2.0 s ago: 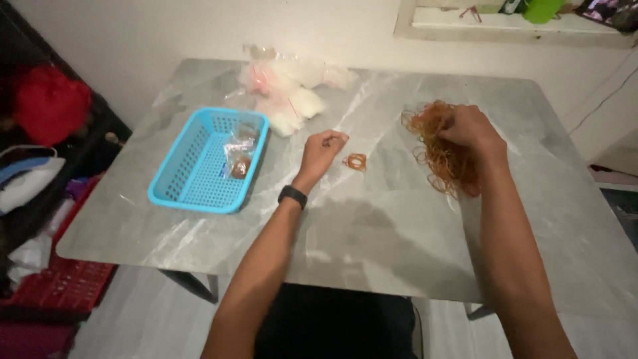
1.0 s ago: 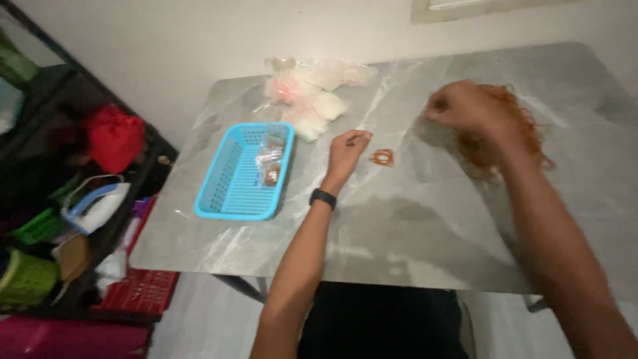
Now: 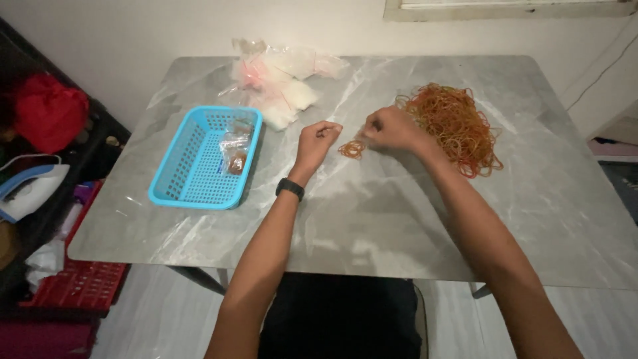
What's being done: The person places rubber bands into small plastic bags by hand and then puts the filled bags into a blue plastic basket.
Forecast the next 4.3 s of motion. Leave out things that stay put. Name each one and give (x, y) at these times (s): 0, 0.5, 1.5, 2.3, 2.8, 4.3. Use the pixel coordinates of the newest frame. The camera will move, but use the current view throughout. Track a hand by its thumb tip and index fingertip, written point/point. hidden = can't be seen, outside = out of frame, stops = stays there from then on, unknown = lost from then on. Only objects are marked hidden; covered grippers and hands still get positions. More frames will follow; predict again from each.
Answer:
right hand: (364, 135)/(367, 135) (427, 117)/(428, 115) (389, 118)/(389, 118) (357, 160)/(356, 149) (353, 161)/(354, 157) (450, 85)/(447, 80)

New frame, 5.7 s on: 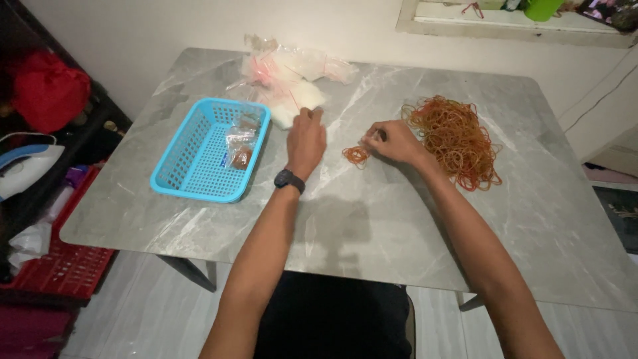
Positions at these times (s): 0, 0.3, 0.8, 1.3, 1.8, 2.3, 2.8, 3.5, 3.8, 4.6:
small clear plastic bag: hidden hidden hidden hidden (299, 115) (365, 136) (364, 147) (378, 148) stops
left hand: (320, 127)/(322, 113) (307, 129)/(307, 104) (312, 127)/(304, 125) (314, 134)/(307, 130) (314, 121)/(314, 123) (358, 131)/(363, 125) (360, 129)/(356, 130) (376, 153)/(379, 145) (376, 149)/(379, 146) (367, 151)/(372, 138)
right hand: (364, 138)/(367, 137) (369, 132)/(372, 133) (368, 138)/(373, 140) (369, 158)/(373, 155) (379, 161)/(381, 154) (370, 142)/(371, 128) (374, 142)/(374, 144) (377, 141)/(379, 148) (376, 140)/(380, 146) (377, 152)/(375, 146)

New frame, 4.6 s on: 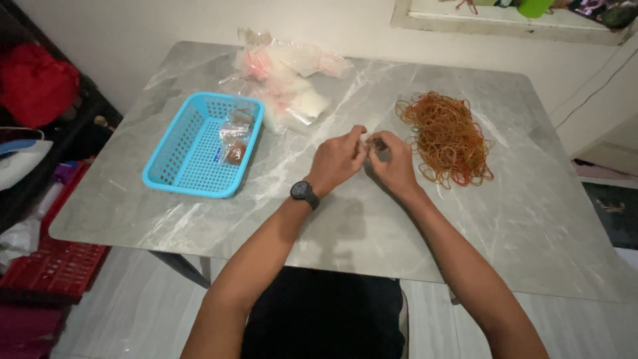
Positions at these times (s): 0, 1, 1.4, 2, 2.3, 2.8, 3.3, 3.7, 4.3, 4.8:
small clear plastic bag: (367, 144) (366, 142) (365, 147) (380, 150) (380, 149) (372, 149) (364, 145) (335, 124) (339, 127) (340, 134)
left hand: (360, 147)/(364, 134) (350, 141)/(354, 133) (349, 135)/(356, 130) (368, 159)/(390, 128) (367, 155)/(381, 130) (365, 157)/(372, 134) (360, 153)/(365, 134) (342, 130)/(341, 112) (345, 135)/(346, 117) (348, 139)/(346, 122)
right hand: (370, 147)/(368, 141) (377, 141)/(371, 135) (372, 149)/(364, 140) (369, 149)/(366, 143) (369, 150)/(366, 148) (366, 150)/(369, 140) (372, 143)/(370, 138) (356, 163)/(362, 151) (366, 161)/(368, 154) (369, 159)/(371, 150)

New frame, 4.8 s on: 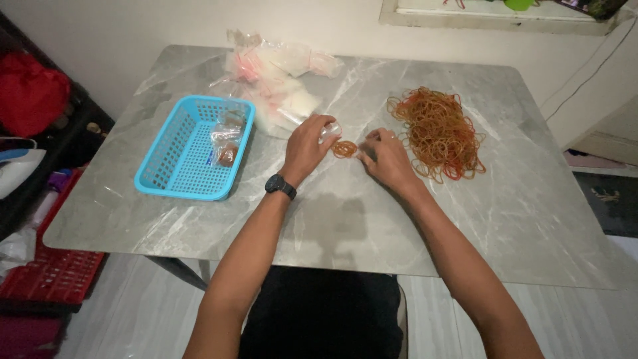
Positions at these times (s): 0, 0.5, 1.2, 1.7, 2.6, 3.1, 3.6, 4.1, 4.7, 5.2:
small clear plastic bag: (330, 132) (333, 131) (355, 142) (355, 139) (358, 141) (351, 136) (347, 136) (355, 140) (356, 144) (352, 145)
left hand: (338, 136)/(335, 120) (331, 139)/(339, 122) (350, 151)/(358, 132) (348, 149)/(356, 128) (356, 156)/(364, 133) (341, 133)/(346, 124) (338, 132)/(340, 116) (350, 152)/(356, 124) (356, 153)/(360, 130) (356, 156)/(360, 133)
right hand: (360, 155)/(361, 147) (360, 154)/(364, 153) (362, 143)/(364, 141) (359, 143)/(361, 142) (348, 150)/(348, 160) (360, 139)/(350, 145) (359, 139)/(360, 138) (352, 145)/(354, 144) (357, 142)/(356, 135) (359, 146)/(354, 134)

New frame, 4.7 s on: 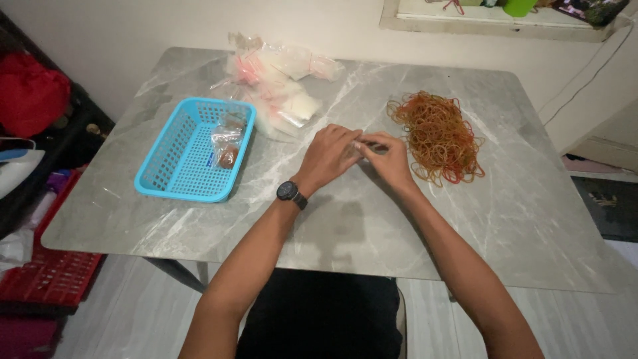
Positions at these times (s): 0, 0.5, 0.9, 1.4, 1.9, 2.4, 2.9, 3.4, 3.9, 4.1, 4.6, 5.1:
small clear plastic bag: (357, 148) (352, 149) (340, 136) (329, 127) (330, 130) (352, 143) (357, 141) (356, 143) (352, 138) (359, 142) stops
orange rubber band: hidden hidden hidden (350, 152) (352, 147) (360, 135) hidden hidden hidden hidden hidden hidden
left hand: (357, 156)/(361, 134) (357, 159)/(361, 136) (349, 144)/(346, 120) (340, 134)/(334, 115) (338, 137)/(334, 118) (356, 153)/(360, 131) (353, 152)/(361, 129) (355, 152)/(361, 132) (350, 149)/(356, 127) (354, 154)/(362, 133) stops
right hand: (357, 145)/(357, 138) (360, 149)/(355, 137) (370, 139)/(365, 132) (353, 158)/(351, 153) (356, 146)/(355, 142) (362, 137)/(364, 133) (356, 145)/(352, 151) (359, 146)/(361, 140) (358, 142)/(362, 141) (360, 146)/(361, 143) (356, 144)/(352, 158) (354, 149)/(352, 143)

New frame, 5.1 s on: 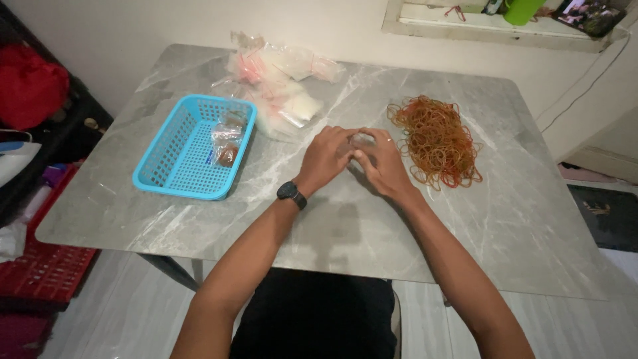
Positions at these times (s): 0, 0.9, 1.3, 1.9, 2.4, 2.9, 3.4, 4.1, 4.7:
small clear plastic bag: (360, 143) (334, 127) (335, 129) (355, 146) (355, 145) (361, 147) (361, 142) (358, 144) (353, 144)
orange rubber band: hidden (352, 152) (356, 152) (369, 138) hidden hidden hidden hidden hidden
left hand: (354, 153)/(359, 133) (331, 137)/(337, 118) (332, 137)/(337, 118) (351, 154)/(356, 133) (351, 154)/(359, 135) (357, 158)/(366, 143) (354, 156)/(361, 137) stops
right hand: (355, 150)/(352, 144) (357, 158)/(355, 154) (363, 150)/(362, 150) (376, 137)/(378, 138) (358, 148)/(357, 150) (353, 154)/(360, 163) (356, 150)/(357, 151) (352, 151)/(353, 160) (356, 149)/(355, 150)

